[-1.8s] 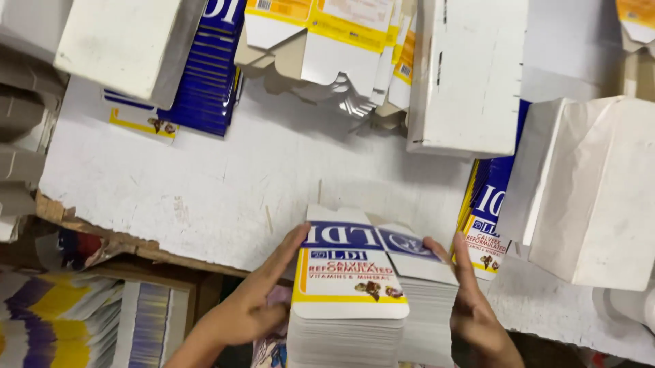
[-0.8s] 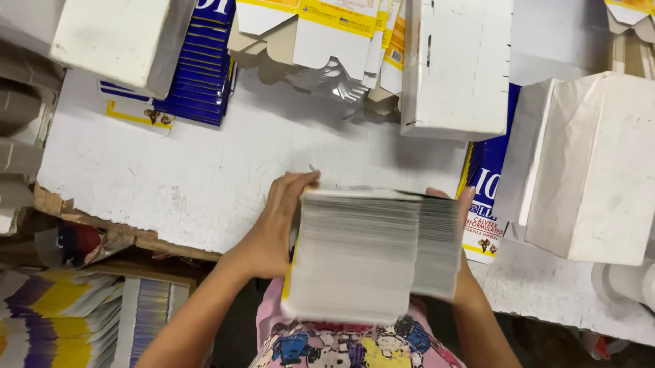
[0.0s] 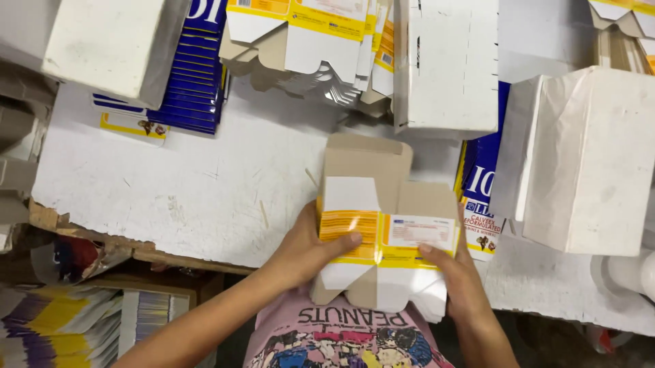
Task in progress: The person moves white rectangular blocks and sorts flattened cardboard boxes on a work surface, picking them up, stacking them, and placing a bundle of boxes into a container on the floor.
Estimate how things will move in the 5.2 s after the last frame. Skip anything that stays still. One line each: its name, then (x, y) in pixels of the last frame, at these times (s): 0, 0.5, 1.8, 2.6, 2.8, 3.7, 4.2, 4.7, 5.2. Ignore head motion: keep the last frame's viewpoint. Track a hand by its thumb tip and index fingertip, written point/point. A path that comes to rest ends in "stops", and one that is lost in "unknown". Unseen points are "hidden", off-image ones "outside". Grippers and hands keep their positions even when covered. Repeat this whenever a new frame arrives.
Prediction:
stack of flattened yellow-and-white cartons: (384, 230) (397, 219) (348, 245) (322, 237) (322, 237) (350, 213) (350, 218) stops
white rectangular block: (596, 160) (596, 160) (403, 220) (389, 221) (388, 223) (422, 232) (418, 239) stops
bundle of flattened yellow-and-white cartons: (299, 36) (299, 36) (299, 36) (299, 36) (299, 36) (299, 36) (299, 36) (299, 36) (309, 13)
left hand: (357, 231)/(338, 199) (363, 210)/(331, 172) (324, 217)/(328, 186) (252, 126)/(250, 115) (276, 149)/(267, 127) (338, 242)/(329, 189) (296, 203)/(285, 160) (289, 56)/(294, 57) (283, 10)/(288, 25)
right hand: (423, 246)/(448, 199) (434, 236)/(462, 200) (423, 304)/(488, 201) (395, 279)/(431, 159) (396, 279)/(432, 154) (390, 247)/(473, 181) (441, 230)/(507, 141) (383, 53)/outside (373, 61)/outside

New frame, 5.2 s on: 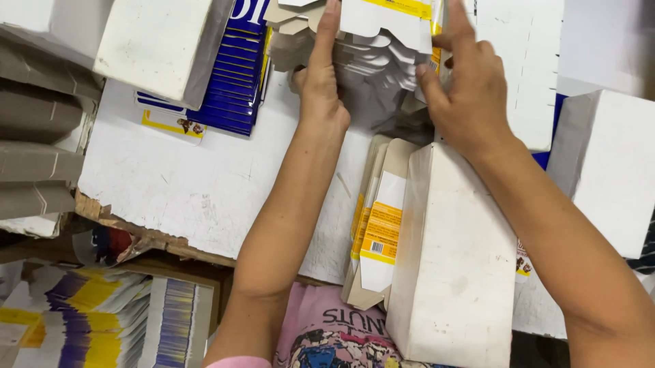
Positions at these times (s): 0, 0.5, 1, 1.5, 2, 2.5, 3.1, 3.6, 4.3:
bundle of flattened yellow-and-white cartons: (358, 22) (356, 33) (362, 39) (353, 167) (207, 226) (182, 202) (220, 183) (225, 173) (174, 201)
left hand: (333, 21)/(332, 32) (350, 35)/(340, 37) (337, 68)/(331, 48) (260, 228)/(252, 152) (123, 304)/(97, 256) (229, 269)/(198, 233) (215, 247)/(188, 225) (229, 251)/(197, 224) (231, 257)/(217, 231)
right hand: (422, 78)/(455, 12) (440, 81)/(439, 20) (448, 65)/outside (521, 171)/(483, 124) (256, 251)/(144, 164) (244, 259)/(171, 128) (279, 208)/(245, 113) (298, 206)/(263, 128) (201, 259)/(109, 121)

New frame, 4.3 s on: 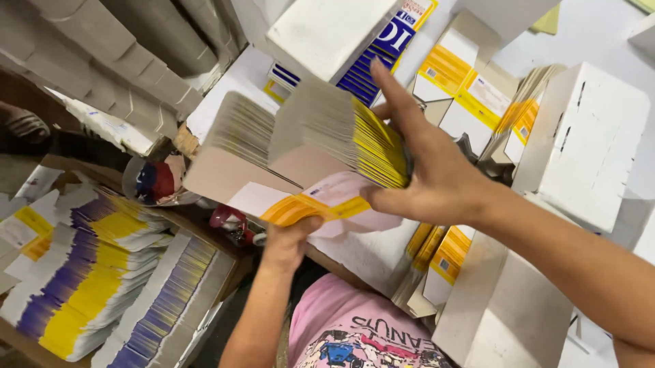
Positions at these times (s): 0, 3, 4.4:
bundle of flattened yellow-and-white cartons: (305, 158) (276, 255) (218, 254)
left hand: (319, 226)/(312, 200) (273, 322)/(272, 305) (201, 322)/(180, 330)
right hand: (373, 200)/(374, 74) outside/(338, 225) (235, 251)/(208, 190)

